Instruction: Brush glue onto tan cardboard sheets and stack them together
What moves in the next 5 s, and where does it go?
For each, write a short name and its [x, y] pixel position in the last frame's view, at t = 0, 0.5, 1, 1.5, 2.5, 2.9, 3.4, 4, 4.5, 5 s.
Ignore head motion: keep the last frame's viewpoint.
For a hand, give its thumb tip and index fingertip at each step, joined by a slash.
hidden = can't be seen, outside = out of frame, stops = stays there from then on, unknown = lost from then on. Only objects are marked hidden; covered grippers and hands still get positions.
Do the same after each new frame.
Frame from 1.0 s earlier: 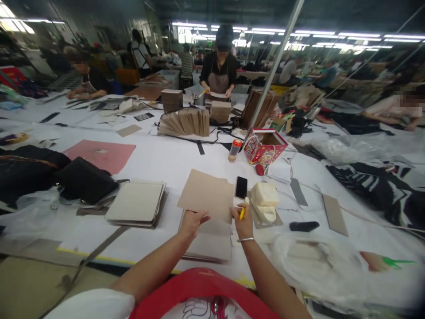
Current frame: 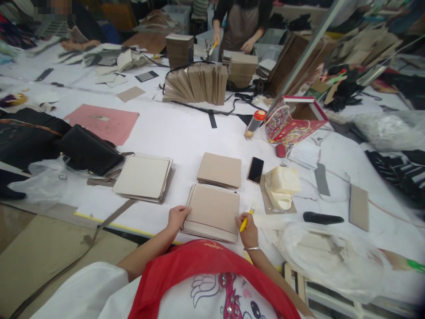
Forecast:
yellow-handled glue brush: [246, 221] [244, 220] [243, 218] [244, 218] [268, 215] [265, 218] [265, 209] [256, 208] [241, 206] [239, 194]
thin off-white strip: hidden hidden hidden hidden hidden [250, 224] [250, 224] [241, 208] [214, 201] [214, 192]
left hand: [190, 209]/[190, 211] [190, 209]/[189, 212] [190, 209]/[189, 211] [188, 209]/[186, 211] [206, 223]/[209, 216] [209, 224]/[210, 215] [210, 221]/[210, 215] [222, 214]/[217, 198] [201, 197]/[199, 201] [198, 191]/[196, 196]
right hand: [238, 218]/[241, 217] [238, 219]/[240, 216] [237, 219]/[239, 215] [235, 217]/[241, 215] [268, 212]/[265, 212] [259, 221]/[261, 218] [260, 215]/[259, 210] [249, 212]/[249, 205] [232, 211]/[235, 204] [232, 197]/[235, 192]

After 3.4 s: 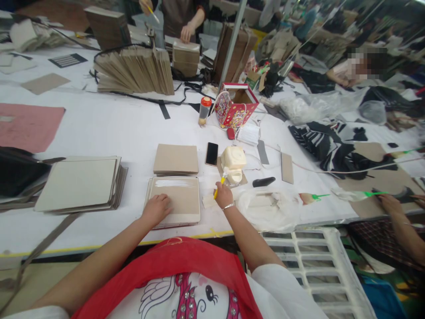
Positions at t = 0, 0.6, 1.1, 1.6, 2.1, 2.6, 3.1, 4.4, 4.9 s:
yellow-handled glue brush: [220, 184] [208, 183] [195, 186] [195, 176] [198, 176] [196, 188] [176, 193] [170, 143] [197, 147]
cream rounded panel: [77, 183] [77, 183] [77, 183] [77, 183] [77, 183] [77, 183] [99, 201] [171, 205] [171, 205]
thin off-white strip: [210, 201] [193, 186] [166, 187] [168, 178] [168, 178] [153, 183] [153, 183] hidden hidden
left hand: [170, 208]/[170, 203] [178, 197]/[173, 184] [155, 187]/[154, 192] [154, 182]/[152, 189] [153, 184]/[149, 188] [105, 199]/[92, 186] [115, 214]/[123, 209] [180, 175]/[179, 166] [181, 169]/[181, 162]
right hand: [217, 191]/[217, 187] [202, 189]/[202, 183] [188, 192]/[190, 185] [189, 180]/[192, 176] [192, 181]/[195, 175] [194, 194]/[193, 187] [169, 197]/[172, 193] [166, 141]/[167, 145] [196, 148]/[196, 148]

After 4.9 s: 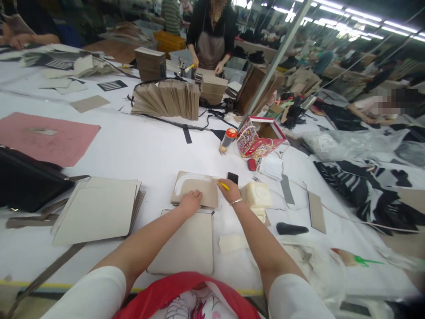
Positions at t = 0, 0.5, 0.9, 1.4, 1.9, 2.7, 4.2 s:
yellow-handled glue brush: [220, 183] [235, 226] [220, 225] [220, 258] [213, 249] [215, 246] [179, 222]
tan cardboard sheet: [195, 189] [196, 188] [188, 194] [185, 244] [182, 239] stops
left hand: [200, 205]/[201, 196] [198, 201]/[199, 199] [186, 219]/[184, 206] [150, 252]/[152, 252] [149, 250]/[148, 256] [154, 249]/[152, 254] [176, 258]/[177, 248]
right hand: [219, 185]/[219, 183] [232, 227]/[230, 217] [215, 222]/[218, 219] [213, 259]/[214, 254] [207, 250]/[209, 245] [209, 247]/[210, 244] [176, 217]/[176, 218]

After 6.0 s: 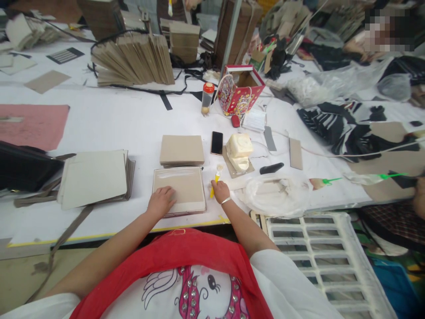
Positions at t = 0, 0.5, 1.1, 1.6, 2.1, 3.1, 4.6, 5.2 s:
yellow-handled glue brush: [215, 183] [214, 171] [203, 170] [199, 169] [200, 168] [193, 171] [221, 183] [213, 165]
cream rounded panel: [94, 177] [94, 177] [94, 177] [94, 177] [94, 177] [94, 177] [94, 179] [177, 189]
thin off-white strip: hidden [199, 184] [177, 175] [178, 172] [179, 173] [177, 172] [177, 172] hidden
left hand: [174, 199]/[175, 192] [195, 198]/[195, 182] [157, 179]/[156, 183] [158, 174]/[155, 179] [159, 174]/[156, 180] [159, 183]/[160, 175] [114, 194]/[119, 189] [187, 213]/[188, 210]
right hand: [216, 187]/[213, 184] [204, 175]/[210, 168] [194, 172]/[199, 167] [193, 170]/[196, 167] [195, 170]/[197, 166] [192, 177]/[189, 174] [217, 182]/[218, 177] [211, 162]/[211, 163]

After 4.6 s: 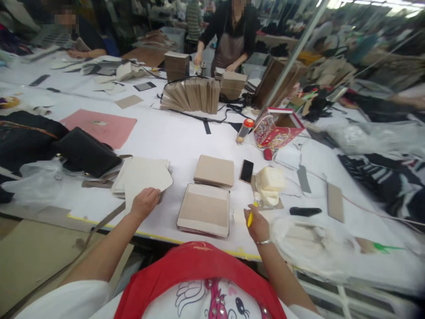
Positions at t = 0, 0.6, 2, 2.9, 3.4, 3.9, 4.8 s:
yellow-handled glue brush: [252, 214] [249, 194] [244, 216] [248, 198] [250, 189] [244, 192] [241, 211]
tan cardboard sheet: [214, 169] [214, 169] [214, 169] [214, 169] [214, 169] [219, 163] [210, 205]
cream rounded panel: [147, 180] [207, 207] [209, 208] [209, 208] [209, 208] [209, 208] hidden
left hand: [159, 197]/[162, 193] [213, 234]/[214, 231] [215, 231]/[216, 220] [222, 182]/[220, 179] [221, 182]/[221, 178] [214, 173]/[211, 168] [187, 209]/[186, 214]
right hand: [249, 212]/[250, 207] [248, 191]/[247, 191] [241, 213]/[239, 218] unknown

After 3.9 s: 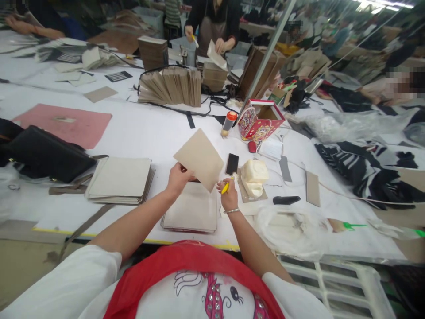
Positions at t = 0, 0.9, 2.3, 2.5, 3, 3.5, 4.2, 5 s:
yellow-handled glue brush: [226, 187] [225, 206] [223, 203] [221, 203] [221, 202] [234, 198] [214, 188] [238, 209]
tan cardboard sheet: [200, 159] [194, 202] stops
left hand: [194, 170]/[191, 165] [169, 209]/[168, 215] [171, 207]/[166, 214] [170, 207]/[166, 213] [169, 209]/[166, 214] [187, 210]/[189, 201] [194, 215]/[194, 203] [195, 216]/[195, 204]
right hand: [222, 183]/[224, 182] [217, 206]/[219, 205] [215, 204]/[219, 202] [215, 203]/[218, 201] [214, 204]/[218, 201] [230, 198]/[233, 194] [208, 185]/[208, 188] [237, 213]/[234, 209]

